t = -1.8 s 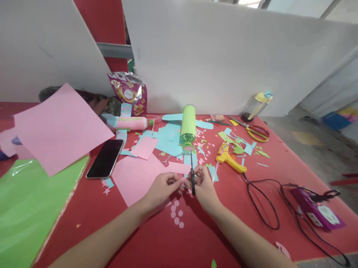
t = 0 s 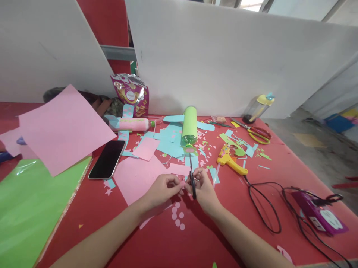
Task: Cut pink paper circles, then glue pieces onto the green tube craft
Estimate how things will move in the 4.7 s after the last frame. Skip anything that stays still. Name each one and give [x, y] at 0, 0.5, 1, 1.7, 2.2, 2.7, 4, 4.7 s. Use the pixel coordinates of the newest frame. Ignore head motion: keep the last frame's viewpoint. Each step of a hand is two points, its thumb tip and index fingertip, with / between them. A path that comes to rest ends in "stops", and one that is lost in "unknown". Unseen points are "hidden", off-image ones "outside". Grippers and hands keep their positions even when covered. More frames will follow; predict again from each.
black-handled scissors: [192, 177] [189, 179] [187, 183] [192, 176] [182, 178] [182, 181] [184, 177] [184, 176]
small pink paper piece: [185, 185] [183, 187] [181, 191] [175, 159] [174, 148] [178, 155] [181, 159] [182, 159]
left hand: [187, 184]/[181, 192] [183, 187]/[181, 194] [180, 191]/[174, 198] [173, 160]/[169, 169] [175, 147]/[171, 157] [177, 155]/[173, 164] [179, 161]/[177, 168] [181, 159]/[175, 168]
right hand: [182, 186]/[195, 177] [180, 190]/[192, 179] [178, 195]/[190, 181] [188, 178]/[193, 177] [175, 185]/[180, 178] [181, 192]/[178, 184] [189, 186]/[184, 179] [187, 184]/[184, 180]

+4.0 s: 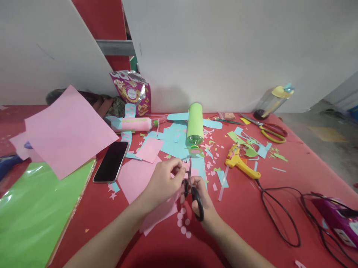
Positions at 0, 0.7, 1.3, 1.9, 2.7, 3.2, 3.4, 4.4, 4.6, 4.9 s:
small pink paper piece: [186, 166] [187, 166] [188, 167] [188, 167] [187, 170] [187, 170] [187, 170] [182, 170] [181, 170] [176, 171]
left hand: [183, 169]/[181, 177] [186, 166]/[180, 177] [187, 167]/[182, 178] [187, 167]/[182, 178] [186, 169]/[180, 179] [186, 169]/[179, 179] [185, 170]/[179, 180] [182, 171]/[175, 181] [181, 172]/[175, 182] [177, 173]/[166, 179]
right hand: [196, 201]/[189, 188] [194, 198]/[190, 188] [198, 200]/[189, 188] [196, 200]/[190, 189] [197, 203]/[191, 191] [199, 203]/[189, 190] [198, 202]/[190, 190] [191, 204]/[188, 191] [190, 205]/[187, 192] [186, 201]/[188, 189]

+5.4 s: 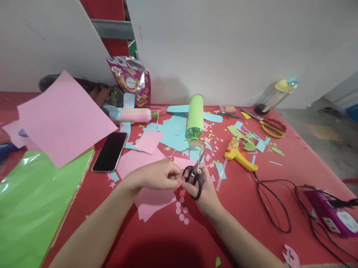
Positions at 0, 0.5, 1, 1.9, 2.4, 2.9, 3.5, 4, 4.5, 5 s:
black-handled scissors: [195, 172] [201, 169] [205, 168] [188, 175] [189, 174] [189, 174] [189, 174] [190, 174] [189, 175] [186, 175]
small pink paper piece: [182, 181] [186, 176] [191, 172] [184, 156] [186, 157] [187, 157] [188, 158] [187, 157] [185, 158] [183, 158]
left hand: [175, 183]/[169, 185] [183, 178]/[178, 186] [193, 172]/[184, 183] [183, 156]/[179, 166] [185, 157]/[181, 167] [187, 156]/[183, 168] [188, 157]/[185, 169] [187, 157]/[183, 169] [184, 157]/[179, 168] [181, 158]/[178, 169]
right hand: [181, 184]/[195, 174] [188, 175]/[200, 170] [191, 171]/[204, 169] [192, 187]/[186, 174] [193, 186]/[187, 174] [193, 185]/[187, 173] [194, 183]/[188, 174] [192, 184]/[188, 175] [190, 185]/[187, 175] [188, 186]/[186, 175]

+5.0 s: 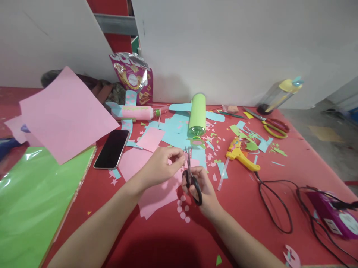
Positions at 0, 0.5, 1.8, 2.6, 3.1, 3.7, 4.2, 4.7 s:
black-handled scissors: [190, 174] [187, 176] [194, 173] [204, 167] [207, 167] [191, 172] stops
small pink paper piece: [186, 156] [183, 157] [183, 176] [189, 173] [193, 171] [187, 154] [188, 155] [189, 155]
left hand: [184, 157]/[181, 167] [181, 158]/[177, 168] [176, 178]/[170, 183] [188, 176]/[181, 183] [195, 172]/[184, 183] [187, 153]/[182, 165] [189, 155]/[183, 167] [192, 154]/[184, 170]
right hand: [191, 185]/[189, 174] [189, 187]/[187, 176] [184, 187]/[196, 172] [192, 173]/[205, 168] [194, 171]/[207, 167] [192, 179]/[189, 170] stops

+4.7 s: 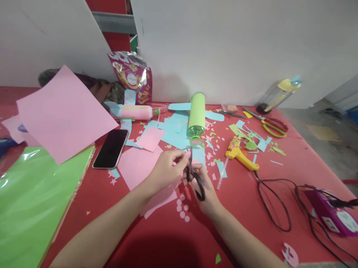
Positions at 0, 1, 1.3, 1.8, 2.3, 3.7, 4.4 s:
small pink paper piece: [189, 154] [190, 155] [190, 155] [189, 155] [188, 156] [180, 169] [184, 181]
left hand: [191, 153]/[183, 169] [192, 155]/[187, 170] [191, 157]/[185, 170] [192, 154]/[187, 170] [190, 156]/[182, 169] [176, 173]/[167, 177] [181, 183]/[175, 189]
right hand: [193, 177]/[190, 171] [193, 177]/[191, 172] [194, 177]/[191, 172] [193, 177]/[191, 173] [192, 180]/[191, 173] [184, 181]/[192, 169] [183, 180]/[195, 168]

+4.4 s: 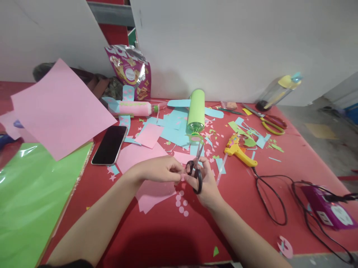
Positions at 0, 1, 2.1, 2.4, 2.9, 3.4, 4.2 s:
small pink paper piece: [183, 176] [181, 181] [187, 152] stops
left hand: [181, 178]/[175, 184] [181, 181]/[172, 184] [185, 152]/[184, 162] [186, 154]/[184, 164] stops
right hand: [183, 175]/[195, 164] [180, 180]/[191, 166] [186, 174]/[185, 170] stops

